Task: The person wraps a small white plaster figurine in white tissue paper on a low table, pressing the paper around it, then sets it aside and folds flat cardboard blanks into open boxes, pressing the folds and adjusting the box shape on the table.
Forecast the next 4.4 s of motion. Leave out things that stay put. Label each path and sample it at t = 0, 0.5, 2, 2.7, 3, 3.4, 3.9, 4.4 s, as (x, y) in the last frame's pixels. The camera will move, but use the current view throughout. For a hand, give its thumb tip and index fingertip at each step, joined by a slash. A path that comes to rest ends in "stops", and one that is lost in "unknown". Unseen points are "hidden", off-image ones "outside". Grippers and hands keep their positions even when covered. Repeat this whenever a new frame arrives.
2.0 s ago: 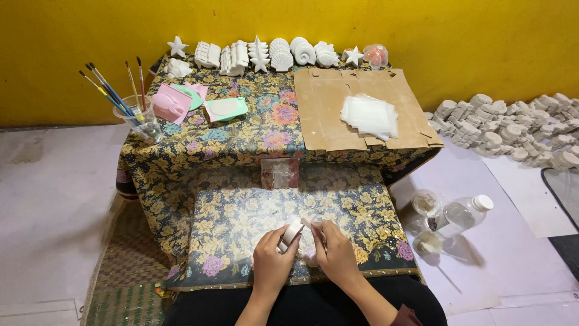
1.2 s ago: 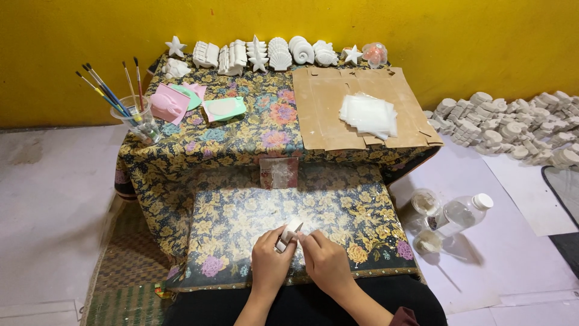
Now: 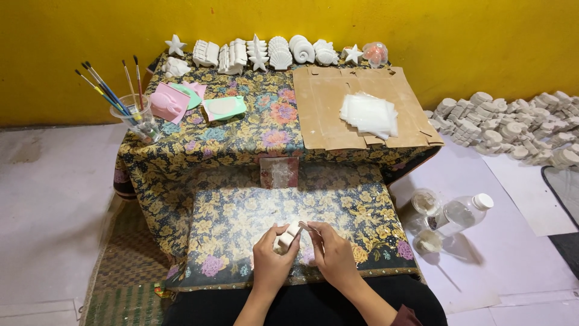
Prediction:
left hand: (298, 242)/(290, 231) (298, 242)/(289, 230) (297, 245)/(289, 228) (299, 246)/(295, 224) (297, 238)/(287, 225) stops
right hand: (313, 238)/(311, 225) (310, 238)/(309, 231) (306, 247)/(304, 239) (302, 242)/(301, 226) (311, 234)/(312, 226) (313, 238)/(310, 226) (312, 242)/(308, 230) (312, 240)/(307, 230)

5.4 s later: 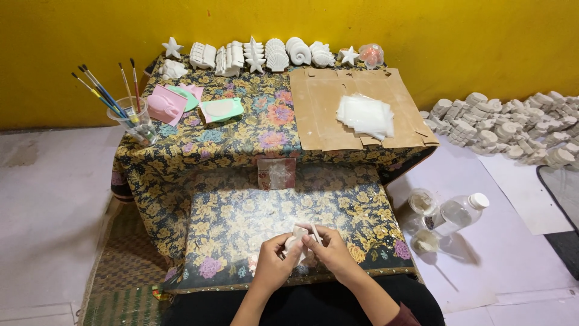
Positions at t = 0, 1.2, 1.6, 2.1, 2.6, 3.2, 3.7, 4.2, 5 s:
small white plaster figurine: (295, 240) (290, 231) (288, 234) (290, 230) (298, 232) (296, 228) (290, 234) (282, 236) (278, 236)
small thin scraping tool: (316, 234) (304, 226) (301, 226) (295, 236) (325, 225) (314, 241) (322, 221) (289, 246) (301, 234)
left hand: (301, 246)/(303, 242) (295, 240)/(288, 224) (294, 240)/(288, 224) (292, 244)/(287, 223) (296, 239)/(292, 226) (277, 224)/(299, 232) (284, 228)/(295, 229) (267, 229)/(291, 228) (265, 229)/(283, 219)
right hand: (302, 239)/(295, 229) (309, 239)/(308, 232) (306, 241)/(306, 237) (302, 246)/(301, 244) (306, 233)/(311, 210) (312, 239)/(301, 227) (322, 224)/(320, 225) (296, 251)/(298, 249) (307, 242)/(305, 236)

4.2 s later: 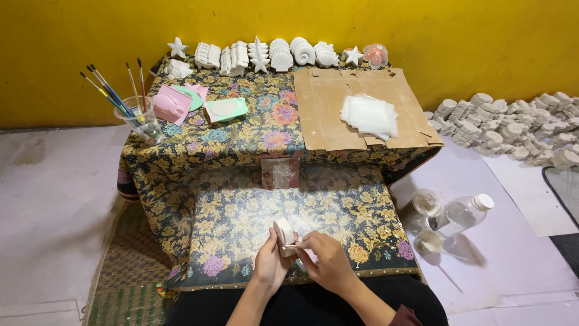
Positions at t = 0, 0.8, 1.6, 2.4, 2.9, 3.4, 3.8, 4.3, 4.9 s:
small white plaster figurine: (284, 236) (280, 236) (290, 247) (291, 248) (294, 252) (298, 251) (295, 245) (285, 238) (287, 237)
small thin scraping tool: (291, 246) (303, 234) (303, 244) (311, 236) (308, 232) (313, 229) (314, 232) (315, 235) (300, 248)
left hand: (269, 229)/(293, 229) (267, 229)/(286, 219) (282, 232)/(300, 239) (282, 233)/(298, 240) (286, 239)/(301, 244) (288, 237)/(303, 241) (289, 233)/(295, 226) (271, 225)/(288, 230) (274, 228)/(293, 232)
right hand: (298, 252)/(300, 249) (308, 242)/(307, 237) (308, 248)/(306, 243) (312, 244)/(312, 235) (312, 244)/(312, 234) (312, 234)/(307, 234) (292, 262)/(296, 238) (317, 238)/(316, 236) (304, 254)/(305, 250)

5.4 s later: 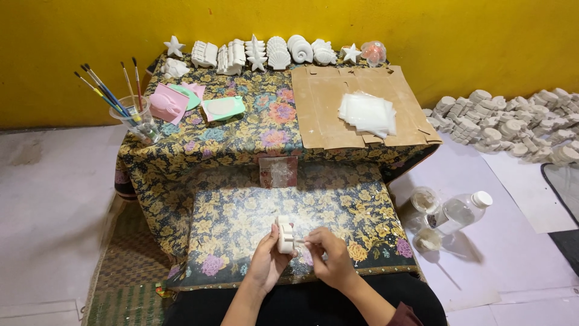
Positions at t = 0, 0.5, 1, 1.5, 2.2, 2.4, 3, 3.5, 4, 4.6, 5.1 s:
small white plaster figurine: (285, 235) (293, 244) (297, 250) (300, 252) (302, 242) (299, 240) (293, 238) (290, 231) (291, 237) (293, 239) (293, 242)
small thin scraping tool: (300, 241) (302, 236) (306, 231) (314, 226) (318, 240) (313, 233) (305, 237) (314, 223) (307, 228) (310, 228) (302, 234)
left hand: (271, 225)/(291, 226) (283, 232)/(301, 230) (287, 237)/(303, 235) (292, 237)/(310, 240) (291, 231)/(306, 238) (285, 231)/(298, 236) (279, 230)/(292, 235) (297, 239)/(291, 228) (292, 247)/(294, 230) (295, 249)/(297, 233) (305, 246)/(301, 235)
right hand: (307, 246)/(307, 243) (308, 242)/(307, 242) (311, 238)/(311, 234) (309, 232)/(311, 226) (307, 250)/(299, 231) (317, 234)/(316, 232) (311, 240)/(312, 239) (317, 226)/(317, 227) (316, 232)/(314, 229) (318, 232)/(316, 230) (307, 241)/(307, 235)

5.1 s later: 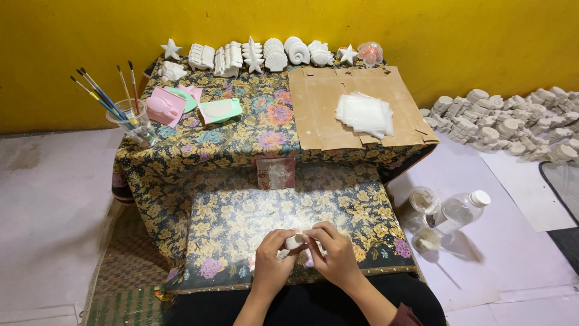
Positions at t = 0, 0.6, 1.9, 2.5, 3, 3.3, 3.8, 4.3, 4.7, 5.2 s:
small white plaster figurine: (293, 243) (294, 244) (291, 234) (290, 232) (294, 234) (295, 235) (295, 232) (300, 232) (301, 234) (303, 236)
small thin scraping tool: (302, 235) (305, 233) (322, 236) (309, 223) (310, 222) (307, 227) (313, 221) (313, 218) (312, 219) (318, 216)
left hand: (305, 246)/(301, 236) (303, 249)/(302, 237) (268, 225)/(286, 222) (289, 234)/(284, 225) (294, 240)/(289, 225) (294, 239)/(291, 226) (293, 240)/(289, 226) (297, 243)/(292, 227) (299, 243)/(293, 228) (300, 246)/(296, 228)
right hand: (307, 242)/(306, 235) (311, 236)/(308, 230) (301, 248)/(299, 240) (311, 228)/(309, 227) (317, 232)/(319, 231) (315, 236)/(317, 233) (319, 226)/(321, 230) (321, 226)/(322, 226) (319, 225)/(320, 226) (321, 219)/(321, 222)

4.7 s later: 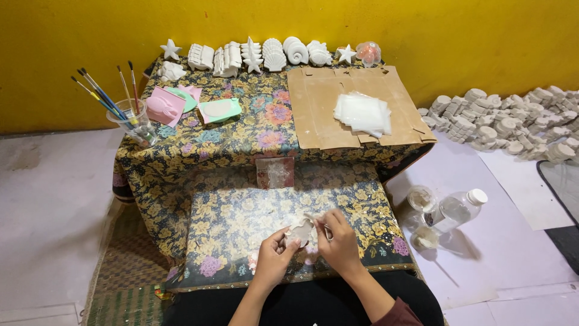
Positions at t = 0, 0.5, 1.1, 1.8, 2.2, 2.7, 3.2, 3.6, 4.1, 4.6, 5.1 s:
small white plaster figurine: (300, 234) (303, 236) (300, 238) (282, 227) (286, 227) (292, 229) (293, 230) (295, 230) (297, 232) (298, 235) (301, 237)
small thin scraping tool: (311, 218) (317, 215) (322, 224) (313, 230) (300, 234) (303, 234) (304, 232) (305, 232) (311, 224) (307, 228) (319, 232)
left hand: (298, 243)/(293, 227) (300, 245)/(296, 228) (299, 244)/(298, 230) (284, 231)/(278, 218) (287, 234)/(276, 217) (294, 237)/(283, 219) (294, 238)/(285, 220) (296, 240)/(287, 222) (297, 240)/(287, 221) (298, 240)/(292, 223) (300, 243)/(296, 223)
right hand: (318, 225)/(319, 225) (320, 218)/(321, 222) (306, 228)/(309, 237) (305, 230)/(311, 231) (308, 239)/(308, 236) (308, 238)/(311, 238) (310, 236)/(312, 236) (310, 236)/(314, 236) (314, 229)/(318, 231) (313, 233)/(316, 233) (300, 242)/(302, 218)

